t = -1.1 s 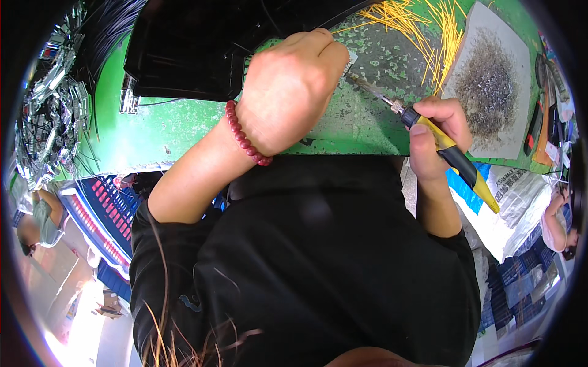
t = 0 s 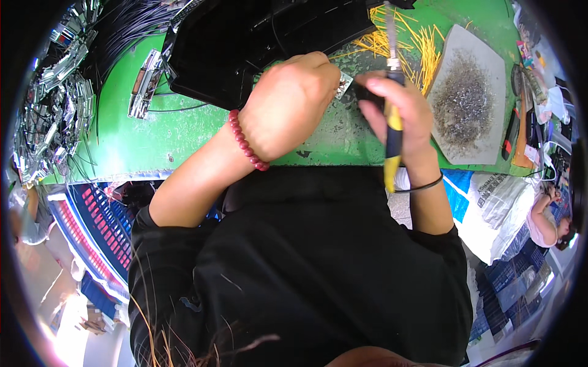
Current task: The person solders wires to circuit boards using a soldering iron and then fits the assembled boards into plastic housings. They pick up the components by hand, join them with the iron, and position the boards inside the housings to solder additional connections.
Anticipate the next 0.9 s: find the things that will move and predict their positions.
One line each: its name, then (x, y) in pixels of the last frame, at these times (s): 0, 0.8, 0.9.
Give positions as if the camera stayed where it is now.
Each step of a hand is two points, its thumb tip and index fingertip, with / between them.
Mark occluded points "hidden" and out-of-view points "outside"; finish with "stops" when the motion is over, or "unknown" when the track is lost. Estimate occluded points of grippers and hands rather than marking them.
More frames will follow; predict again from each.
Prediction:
yellow and black soldering iron: (393, 119) (495, 119) (497, 118)
small circuit board with wires: (343, 85) (439, 58) (452, 60)
black plastic housing: (262, 39) outside outside
left hand: (325, 91)/(327, 84) (219, 96)/(239, 59) (206, 95)/(227, 60)
right hand: (362, 101)/(364, 85) (442, 58)/(500, 50) (451, 60)/(504, 53)

